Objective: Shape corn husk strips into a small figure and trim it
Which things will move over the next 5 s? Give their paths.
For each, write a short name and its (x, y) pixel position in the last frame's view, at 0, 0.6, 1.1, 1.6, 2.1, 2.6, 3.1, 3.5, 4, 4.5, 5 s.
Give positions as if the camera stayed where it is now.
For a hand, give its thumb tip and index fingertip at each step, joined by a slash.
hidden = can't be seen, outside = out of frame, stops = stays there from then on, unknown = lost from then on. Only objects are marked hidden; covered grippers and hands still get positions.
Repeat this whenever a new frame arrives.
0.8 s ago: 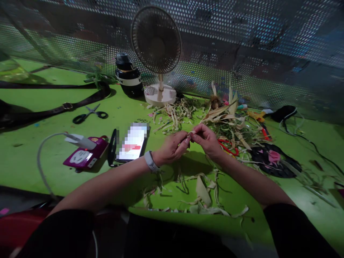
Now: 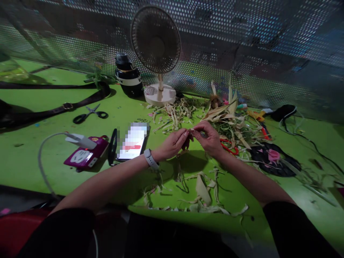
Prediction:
small corn husk piece: (190, 130) (189, 130) (186, 125) (190, 130) (184, 124) (189, 127) (189, 128) (190, 130) (193, 132) (193, 134) (197, 135)
red and yellow scissors: (226, 145) (226, 145) (226, 145) (215, 144) (220, 147) (216, 149) (215, 149) (216, 145) (212, 147) (216, 147) (220, 147)
left hand: (191, 133)/(189, 143) (189, 132)/(187, 139) (188, 124)/(185, 129) (191, 127)/(189, 135) (185, 122)/(183, 129) (188, 125)/(187, 133) (189, 126)/(187, 134) (189, 127)/(187, 135) (193, 132)/(191, 137) (194, 135)/(190, 145) (190, 148)/(179, 151)
right hand: (192, 132)/(192, 132) (193, 132)/(193, 134) (203, 133)/(200, 133) (223, 153)/(220, 143) (215, 154)/(218, 146) (212, 156)/(216, 151) (213, 158)/(217, 155) (212, 152)/(217, 152) (214, 145)/(213, 139) (196, 142)/(193, 136) (197, 136)/(199, 138)

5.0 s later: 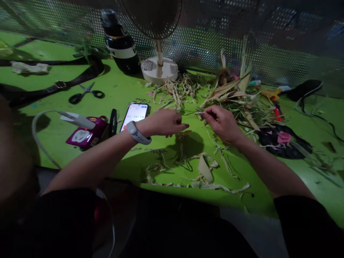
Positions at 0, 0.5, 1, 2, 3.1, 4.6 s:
small corn husk piece: (200, 114) (197, 122) hidden hidden hidden hidden
knotted corn husk figure: (182, 147) (188, 131) (193, 122) (194, 128) stops
left hand: (192, 128)/(181, 132) (185, 135)/(187, 132) (190, 124)/(189, 110) (189, 124)/(189, 117) (193, 128)/(193, 129) (195, 132)/(195, 132)
right hand: (201, 115)/(203, 118) (196, 121)/(199, 124) (196, 120)/(196, 122) (197, 123)/(196, 124) (196, 125)/(196, 126) (196, 128)/(192, 128)

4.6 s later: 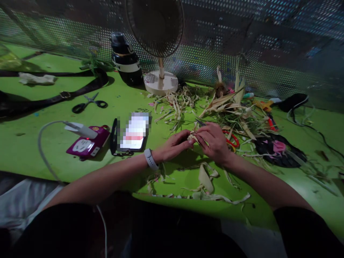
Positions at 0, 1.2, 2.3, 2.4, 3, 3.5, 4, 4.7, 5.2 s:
knotted corn husk figure: (192, 138) (196, 140) (195, 136) (194, 136) (194, 137) (189, 134) (192, 144) (195, 151) (196, 150)
left hand: (195, 141)/(195, 142) (197, 145)/(196, 140) (195, 139)/(195, 140) (195, 138)/(195, 139) (194, 136)/(193, 138) (193, 135)/(192, 137) (198, 144)/(197, 146) (202, 157)/(197, 159) (201, 158)/(199, 156)
right hand: (197, 137)/(193, 138) (199, 138)/(196, 138) (196, 140)/(193, 137) (197, 140)/(191, 137) (194, 146)/(190, 141) (187, 150)/(186, 141) (205, 133)/(198, 132) (196, 147)/(192, 143) (198, 147)/(201, 145)

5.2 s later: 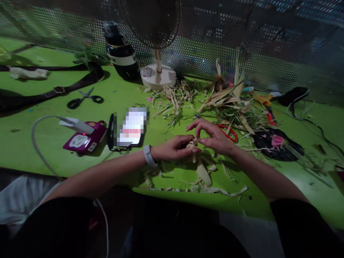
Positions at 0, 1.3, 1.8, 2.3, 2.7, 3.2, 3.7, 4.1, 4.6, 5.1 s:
knotted corn husk figure: (193, 144) (190, 132) (188, 132) (188, 134) (188, 138) (189, 136) (190, 135) stops
left hand: (198, 152)/(197, 150) (194, 136)/(193, 135) (192, 131)/(187, 139) (194, 133)/(191, 139) (194, 138)/(191, 144) (193, 138)/(187, 143) (192, 136)/(190, 139) (189, 132)/(186, 138) (188, 132)/(184, 142) (190, 133)/(186, 143)
right hand: (196, 141)/(198, 139) (196, 132)/(193, 128) (194, 130)/(192, 128) (191, 139)/(189, 133) (193, 141)/(187, 137) (194, 139)/(194, 138) (193, 137)/(194, 140) (193, 140)/(192, 140) stops

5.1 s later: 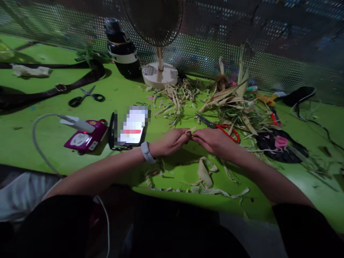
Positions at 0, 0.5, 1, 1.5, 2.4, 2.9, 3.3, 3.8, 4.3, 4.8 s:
knotted corn husk figure: (191, 133) (190, 133) (191, 131) (188, 141) (196, 120) (196, 118) (197, 120) (196, 120) (198, 121) (199, 122)
left hand: (192, 133)/(188, 143) (190, 134)/(187, 143) (192, 140)/(193, 127) (191, 145)/(190, 140) (196, 133)/(202, 129) (200, 127)/(202, 122) (199, 128)/(201, 128) (197, 127)/(197, 131) (199, 126)/(199, 130) (200, 127)/(198, 132)
right hand: (193, 141)/(191, 139) (194, 140)/(192, 140) (196, 137)/(195, 138) (194, 142)/(192, 143) (198, 124)/(198, 124) (198, 126)/(193, 125) (193, 127)/(191, 127) (190, 133)/(190, 130) (199, 123)/(194, 122) (198, 126)/(195, 128)

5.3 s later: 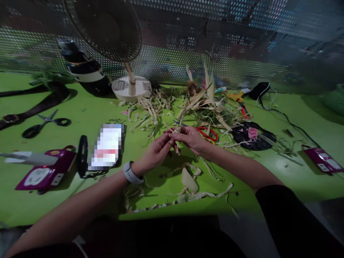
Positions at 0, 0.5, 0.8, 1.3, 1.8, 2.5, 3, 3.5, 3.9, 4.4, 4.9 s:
knotted corn husk figure: (176, 134) (176, 134) (174, 137) (168, 143) (154, 131) (133, 121) (138, 121) (143, 123) (146, 125) stops
tangle of corn husk strips: (206, 108) (206, 108) (206, 108) (206, 108) (206, 108) (198, 110) (200, 103) (199, 94) (200, 102) (202, 103) (199, 99)
left hand: (177, 141)/(181, 139) (176, 141)/(179, 145) (172, 143)/(175, 150) (165, 149)/(166, 158) (154, 135)/(157, 140) (134, 120)/(139, 124) (139, 122)/(143, 125) (143, 125)/(147, 128) (147, 128)/(151, 130) stops
right hand: (171, 136)/(167, 135) (172, 136)/(169, 132) (170, 141)/(169, 136) (164, 147)/(161, 143) (195, 117)/(194, 115) (183, 105)/(184, 102) (202, 43)/(202, 47) (230, 20)/(226, 20) (197, 120)/(199, 121) (199, 123)/(196, 122) (201, 78)/(200, 81)

